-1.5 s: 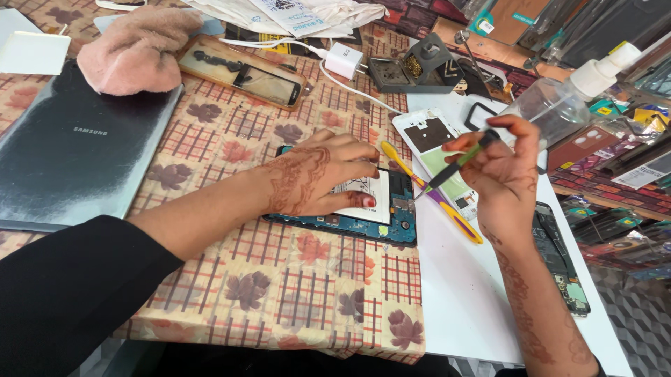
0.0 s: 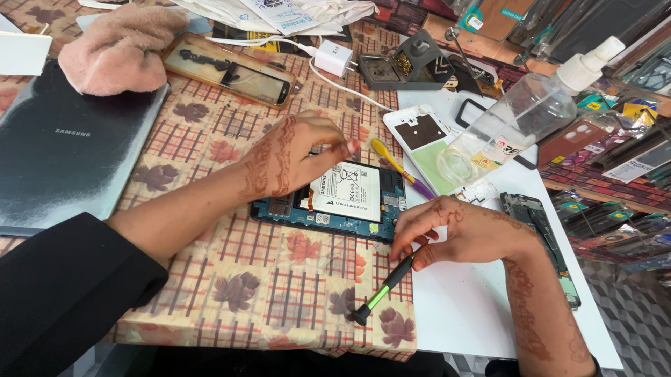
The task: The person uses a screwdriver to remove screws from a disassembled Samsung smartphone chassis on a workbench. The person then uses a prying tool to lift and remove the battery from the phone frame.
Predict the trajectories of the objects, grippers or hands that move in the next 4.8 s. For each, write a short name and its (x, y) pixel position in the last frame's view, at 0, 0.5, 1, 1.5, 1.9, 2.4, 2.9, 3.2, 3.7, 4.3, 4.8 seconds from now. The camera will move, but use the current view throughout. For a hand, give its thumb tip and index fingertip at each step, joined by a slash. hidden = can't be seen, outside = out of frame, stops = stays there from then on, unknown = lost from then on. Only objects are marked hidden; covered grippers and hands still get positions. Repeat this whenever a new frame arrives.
green and black precision screwdriver: (386, 286) (439, 170) (438, 151) (436, 152) (444, 160) (441, 163) (406, 180) (426, 153) (441, 150) (440, 154) (436, 154)
left hand: (356, 151)/(338, 156) (321, 202)/(337, 160) (310, 206)/(327, 159) (306, 206)/(318, 188) (304, 209)/(318, 192) (305, 214)/(317, 191) stops
right hand: (416, 275)/(397, 262) (427, 191)/(421, 182) (431, 172)/(419, 152) (431, 170)/(421, 156) (438, 162)/(425, 160) (437, 163)/(422, 164) (396, 187)/(394, 166) (423, 160)/(435, 131) (435, 158)/(484, 107) (430, 165)/(472, 113) (438, 162)/(473, 113)

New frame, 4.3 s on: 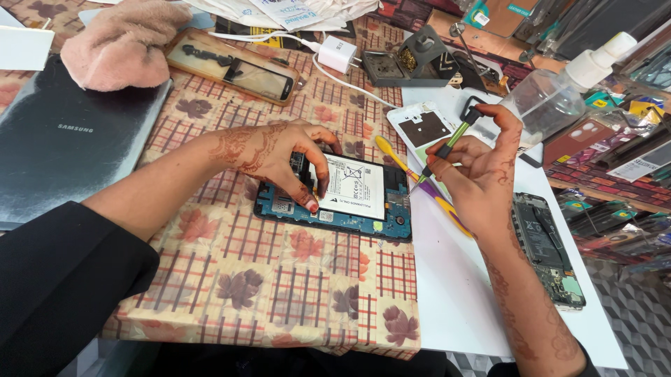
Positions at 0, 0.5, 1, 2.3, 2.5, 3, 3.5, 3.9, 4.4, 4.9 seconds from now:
left hand: (303, 213)/(319, 188) (304, 213)/(318, 189) (304, 214)/(318, 188) (308, 215)/(319, 190) (308, 215)/(321, 189) (310, 217)/(323, 191) (351, 196)/(345, 179) (368, 217)/(375, 188) (372, 212)/(367, 205) (240, 118)/(261, 116)
right hand: (434, 163)/(478, 110) (443, 159)/(479, 109) (434, 165)/(468, 112) (432, 171)/(471, 116) (428, 168)/(470, 111) (432, 171)/(471, 111) (439, 167)/(475, 110) (442, 171)/(490, 117) (436, 171)/(481, 122) (442, 167)/(489, 116)

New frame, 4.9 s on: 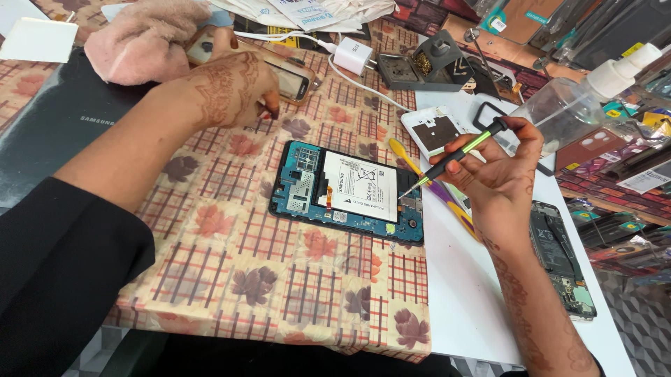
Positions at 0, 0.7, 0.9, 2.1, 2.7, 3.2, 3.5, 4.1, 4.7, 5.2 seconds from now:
green and black precision screwdriver: (453, 159) (454, 159) (453, 158) (455, 160) (454, 161) (454, 161) (455, 161) (456, 164) (460, 167) (462, 171)
left hand: (252, 115)/(273, 114) (235, 119)/(248, 111) (235, 122)/(248, 114) (247, 122)/(256, 115) (249, 122)/(256, 116) (249, 124)/(253, 119) (250, 122)/(254, 118) (249, 122)/(252, 118) (343, 232)/(365, 164) (348, 252)/(375, 189)
right hand: (455, 170)/(504, 120) (456, 168)/(500, 116) (456, 167)/(498, 117) (454, 169)/(494, 118) (453, 171)/(492, 117) (451, 172)/(490, 117) (453, 172)/(492, 119) (454, 178)/(492, 120) (454, 179)/(490, 125) (456, 182)/(491, 128)

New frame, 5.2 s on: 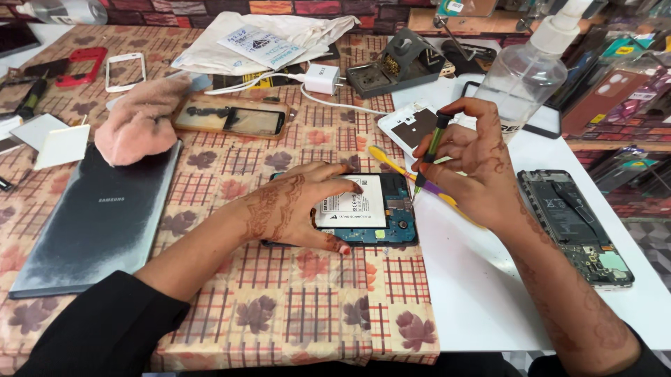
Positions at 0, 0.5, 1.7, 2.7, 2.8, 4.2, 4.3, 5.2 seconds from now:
green and black precision screwdriver: (430, 157) (429, 161) (434, 168) (431, 172) stops
right hand: (427, 170)/(447, 111) (426, 164)/(455, 124) (432, 181)/(469, 135) (432, 183)/(461, 127) (430, 185)/(457, 132) (424, 190)/(459, 128) (426, 187)/(466, 122) (427, 190)/(457, 127)

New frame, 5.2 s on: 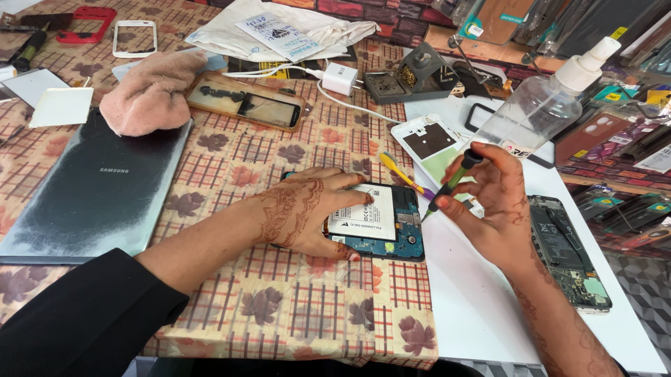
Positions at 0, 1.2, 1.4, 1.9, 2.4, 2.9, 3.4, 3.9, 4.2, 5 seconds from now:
left hand: (340, 259)/(365, 200) (342, 260)/(366, 201) (343, 261)/(366, 199) (341, 261)/(365, 200) (341, 262)/(365, 199) (342, 260)/(366, 199) (341, 260)/(365, 198) (342, 259)/(366, 199) (343, 260)/(366, 198) (410, 223)/(424, 214)
right hand: (443, 203)/(480, 144) (446, 200)/(482, 148) (453, 195)/(490, 142) (460, 195)/(496, 142) (463, 196)/(499, 141) (461, 195)/(496, 143) (447, 201)/(480, 154) (450, 197)/(487, 142) (445, 199)/(481, 143) (450, 199)/(492, 144)

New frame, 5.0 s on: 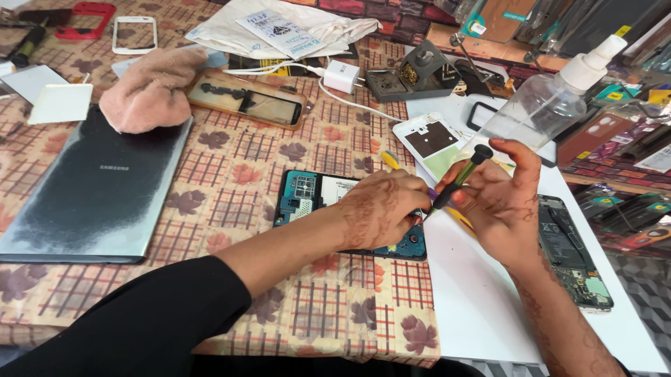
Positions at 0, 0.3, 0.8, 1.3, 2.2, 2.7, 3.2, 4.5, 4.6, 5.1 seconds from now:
green and black precision screwdriver: (455, 184) (489, 174) (516, 166) (513, 168) (459, 178) (456, 178) (454, 180) (436, 194) stops
opened blue Samsung phone chassis with white battery: (350, 216) (350, 216) (350, 216) (350, 216) (350, 216) (350, 216) (350, 216) (363, 225) stops
left hand: (411, 222)/(425, 212) (414, 223)/(419, 225) (420, 227)/(434, 213) (414, 227)/(423, 207) (243, 158)/(254, 139) (243, 161)/(261, 133) (267, 239)/(300, 172) (283, 252)/(318, 158) (280, 250)/(314, 159) (278, 264)/(321, 171)
right hand: (450, 198)/(492, 142) (485, 183)/(537, 135) (522, 188)/(583, 130) (517, 181)/(579, 130) (464, 192)/(492, 139) (458, 191)/(486, 138) (457, 191)/(486, 139) (426, 218)/(457, 149) (424, 219)/(458, 147) (420, 225)/(455, 146)

